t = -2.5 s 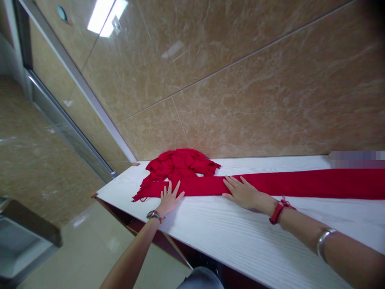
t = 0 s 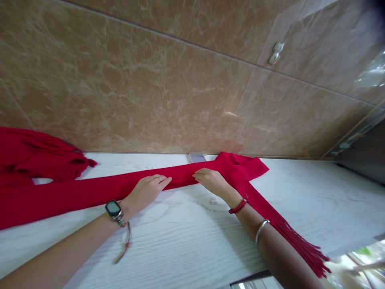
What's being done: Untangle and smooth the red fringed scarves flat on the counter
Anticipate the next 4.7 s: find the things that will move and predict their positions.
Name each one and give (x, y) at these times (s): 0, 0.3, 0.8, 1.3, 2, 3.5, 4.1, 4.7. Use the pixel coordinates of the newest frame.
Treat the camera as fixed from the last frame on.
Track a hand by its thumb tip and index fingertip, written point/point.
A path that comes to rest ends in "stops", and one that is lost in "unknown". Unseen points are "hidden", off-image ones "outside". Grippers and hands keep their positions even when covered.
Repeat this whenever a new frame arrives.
long folded red fringed scarf: (105, 189) (100, 191) (98, 194) (106, 195) (83, 198) (88, 194) (95, 193) (112, 190)
left hand: (158, 183)/(170, 179) (158, 184)/(169, 179) (162, 183)/(165, 183) (159, 182)/(165, 182) (159, 184)/(165, 182) (146, 186)/(155, 189) (131, 191)/(153, 190) (195, 179)/(195, 176)
right hand: (197, 179)/(193, 178) (199, 177)/(196, 178) (199, 176)/(198, 179) (203, 174)/(200, 176) (191, 180)/(187, 175) (187, 180)/(186, 183) (214, 173)/(208, 172) unknown

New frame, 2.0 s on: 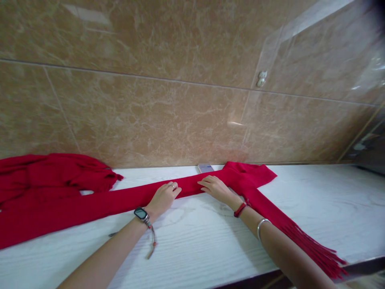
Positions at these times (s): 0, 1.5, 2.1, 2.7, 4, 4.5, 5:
long folded red fringed scarf: (125, 200) (127, 198) (134, 196) (145, 193) stops
left hand: (175, 192)/(180, 190) (164, 194)/(172, 196) (153, 198)/(170, 197) (206, 187)/(205, 184) (201, 185)/(205, 187) (203, 187)/(209, 186) (202, 186)/(204, 187)
right hand: (202, 188)/(199, 183) (199, 188)/(198, 191) (222, 181)/(217, 180) unknown

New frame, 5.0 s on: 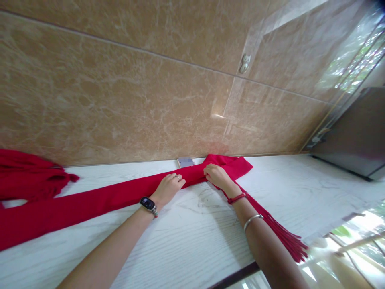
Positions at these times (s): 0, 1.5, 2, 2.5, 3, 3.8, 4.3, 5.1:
left hand: (179, 184)/(182, 185) (176, 187)/(180, 183) (179, 188)/(181, 187) (177, 185)/(179, 185) (177, 184)/(181, 183) (178, 186)/(185, 184) (183, 191)/(189, 180) (185, 191)/(180, 176)
right hand: (208, 174)/(205, 177) (210, 173)/(206, 176) (208, 177)/(204, 178) (206, 177)/(199, 177) (207, 175)/(201, 175) (211, 176)/(204, 178) (202, 170)/(198, 165) (197, 172)/(195, 166)

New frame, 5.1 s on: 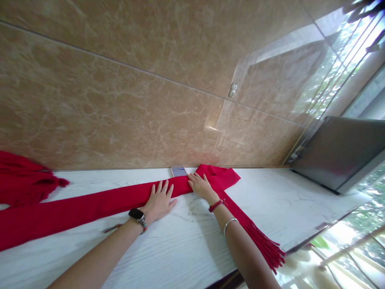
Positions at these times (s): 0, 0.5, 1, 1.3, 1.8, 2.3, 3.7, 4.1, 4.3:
left hand: (176, 200)/(173, 185) (176, 201)/(180, 189) (175, 200)/(179, 188) (177, 200)/(179, 189) (149, 203)/(154, 193) (80, 223)/(90, 206) (92, 227)/(98, 207) (115, 211)/(120, 197) (114, 213)/(120, 197)
right hand: (189, 182)/(187, 176) (198, 177)/(199, 169) (197, 181)/(198, 175) (185, 182)/(184, 173) (199, 182)/(199, 177) (140, 210)/(136, 194) (130, 213)/(131, 196) (126, 207)/(127, 193) (129, 201)/(129, 188)

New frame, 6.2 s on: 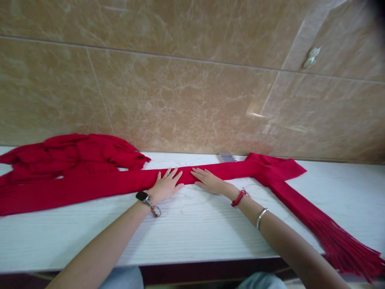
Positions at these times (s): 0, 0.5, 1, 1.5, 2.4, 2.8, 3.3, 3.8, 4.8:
left hand: (183, 184)/(183, 173) (185, 179)/(187, 178) (173, 179)/(186, 176) (172, 186)/(187, 181) (190, 191)/(193, 180) (189, 191)/(193, 180) (186, 194)/(179, 177) (108, 201)/(98, 189) (70, 189)/(63, 176)
right hand: (196, 183)/(191, 173) (207, 178)/(198, 177) (209, 178)/(200, 174) (211, 181)/(203, 179) (224, 187)/(226, 172) (240, 174)/(250, 167) (201, 196)/(195, 181) (192, 196)/(188, 180) (137, 191)/(135, 181)

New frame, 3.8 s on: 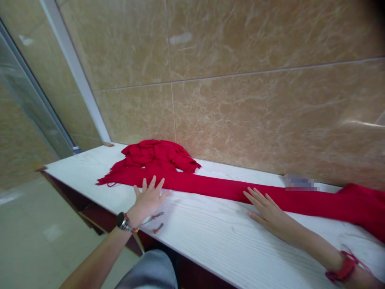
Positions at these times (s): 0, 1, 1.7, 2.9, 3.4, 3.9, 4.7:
long folded red fringed scarf: (208, 186) (208, 186) (208, 186) (208, 186) (213, 182) (202, 181) (200, 183)
left hand: (170, 190)/(164, 179) (149, 174)/(146, 164) (193, 183)/(194, 175) (241, 194)/(240, 181) (250, 201)/(254, 190) (238, 193)/(243, 188) (252, 193)/(256, 190)
right hand: (244, 211)/(239, 192) (190, 188)/(188, 179) (217, 182)/(216, 176) unknown

